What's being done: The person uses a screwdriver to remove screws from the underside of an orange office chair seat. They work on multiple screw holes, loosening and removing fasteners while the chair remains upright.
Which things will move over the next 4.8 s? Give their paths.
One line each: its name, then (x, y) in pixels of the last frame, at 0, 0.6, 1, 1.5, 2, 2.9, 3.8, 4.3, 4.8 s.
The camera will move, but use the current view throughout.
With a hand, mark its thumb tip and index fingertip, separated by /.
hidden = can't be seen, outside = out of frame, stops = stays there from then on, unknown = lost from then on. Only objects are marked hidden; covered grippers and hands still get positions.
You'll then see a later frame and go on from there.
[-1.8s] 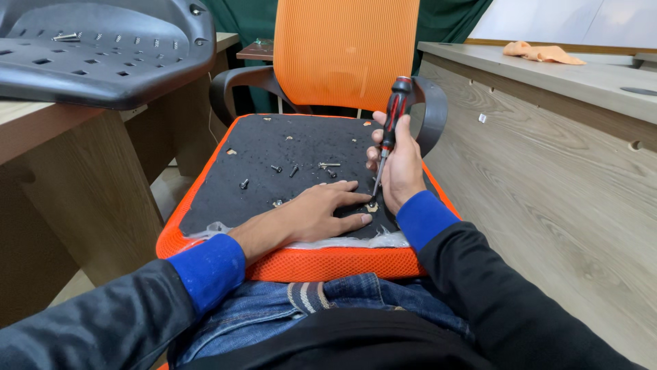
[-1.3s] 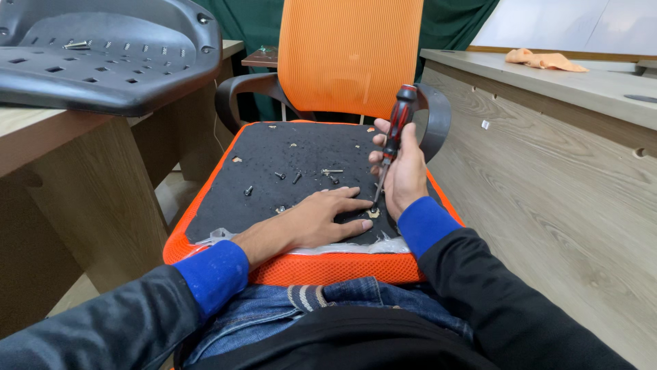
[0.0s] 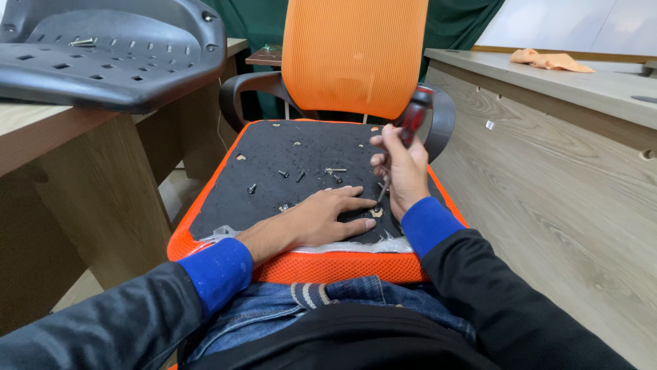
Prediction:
left hand: (369, 228)/(373, 205) (370, 229)/(372, 204) (370, 228)/(372, 204) (370, 228)/(372, 204) (369, 228)/(373, 203) (369, 227)/(371, 204) (369, 228)/(373, 204) (369, 227)/(373, 204) (361, 218)/(351, 178)
right hand: (391, 125)/(387, 130) (416, 122)/(389, 134) (403, 126)/(394, 132) (411, 125)/(398, 131) (413, 124)/(398, 129) (405, 124)/(401, 130) (395, 125)/(393, 130) (399, 127)/(394, 133) (401, 129)/(395, 131)

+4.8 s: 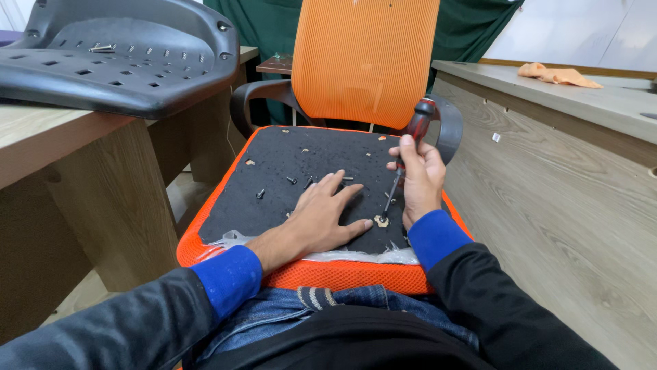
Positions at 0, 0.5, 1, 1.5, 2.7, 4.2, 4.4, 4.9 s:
left hand: (368, 227)/(359, 186) (368, 221)/(353, 190) (370, 212)/(357, 181) (373, 196)/(357, 177) stops
right hand: (410, 139)/(404, 141) (407, 137)/(399, 142) (414, 139)/(405, 140) (407, 138)/(399, 139) (425, 140)/(406, 144) (423, 140)/(401, 138) (409, 142)/(397, 140) (406, 137)/(396, 138)

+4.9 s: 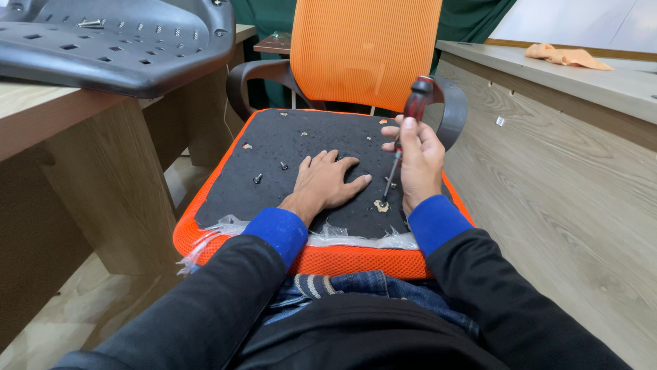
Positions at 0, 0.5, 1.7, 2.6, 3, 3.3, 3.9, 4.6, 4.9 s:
red and black screwdriver: (407, 135) (411, 136) (419, 138) (409, 135) (412, 135) (421, 143) (421, 141) (413, 138) (418, 141)
right hand: (410, 118)/(399, 119) (421, 119)/(403, 122) (411, 122)/(405, 127) (411, 119)/(401, 123) (424, 120)/(402, 122) (434, 126)/(411, 128) (440, 124)/(413, 123) (421, 121)/(406, 122) (434, 125)/(410, 123)

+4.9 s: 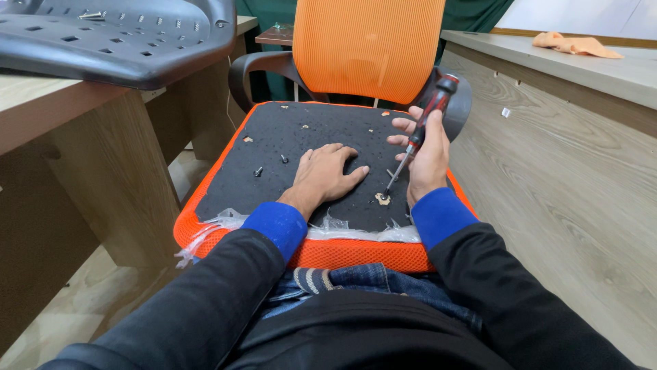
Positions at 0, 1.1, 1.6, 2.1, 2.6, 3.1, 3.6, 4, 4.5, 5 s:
red and black screwdriver: (420, 129) (416, 128) (415, 126) (414, 133) (446, 133) (424, 129) (427, 131) (411, 130) stops
left hand: (365, 171)/(352, 155) (365, 171)/(354, 154) (366, 171)/(354, 154) (365, 172)/(354, 155) (388, 194)/(390, 180) (376, 194)/(388, 182) (377, 195)/(387, 184) (375, 191)/(385, 181) (356, 168)/(338, 136) (357, 168)/(335, 152)
right hand: (437, 112)/(413, 111) (429, 111)/(410, 112) (426, 111)/(414, 108) (430, 111)/(414, 113) (471, 116)/(451, 108) (446, 112)/(432, 96) (458, 105)/(422, 106) (430, 110)/(402, 108) (426, 112)/(399, 108) (431, 110)/(399, 113)

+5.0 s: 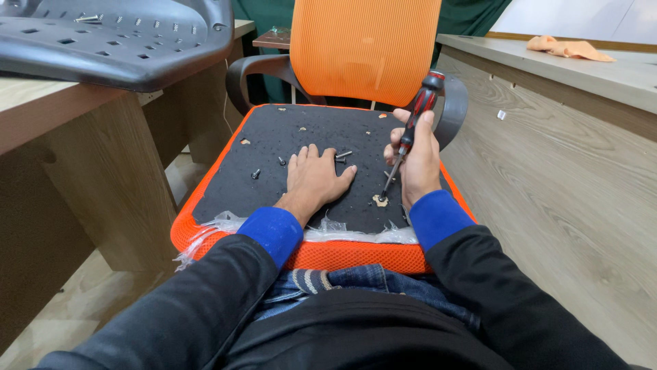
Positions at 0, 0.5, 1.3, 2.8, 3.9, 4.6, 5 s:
left hand: (353, 169)/(331, 154) (353, 169)/(331, 154) (353, 169)/(329, 153) (361, 177)/(337, 153) (364, 180)/(344, 153) stops
right hand: (425, 112)/(394, 115) (427, 114)/(401, 114) (415, 112)/(414, 118) (411, 113)/(413, 118) (431, 117)/(410, 119) (411, 114)/(401, 113) (422, 113)/(400, 114)

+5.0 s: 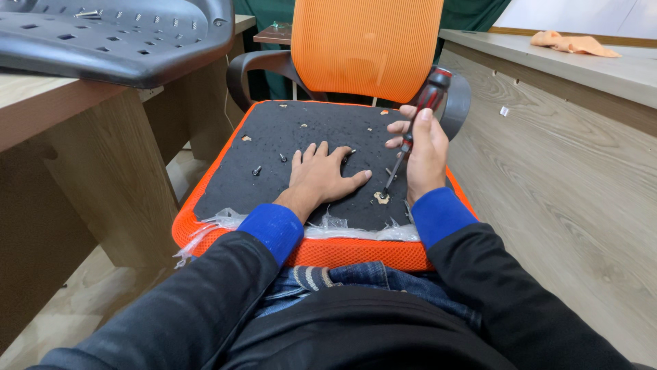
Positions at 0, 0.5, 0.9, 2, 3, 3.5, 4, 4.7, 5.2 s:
right hand: (427, 110)/(404, 111) (430, 111)/(408, 112) (424, 113)/(408, 112) (424, 115)/(402, 113) (425, 113)/(403, 112) (426, 113)/(405, 111) (424, 113)/(406, 112) (403, 113)/(408, 117) (396, 119)/(407, 119)

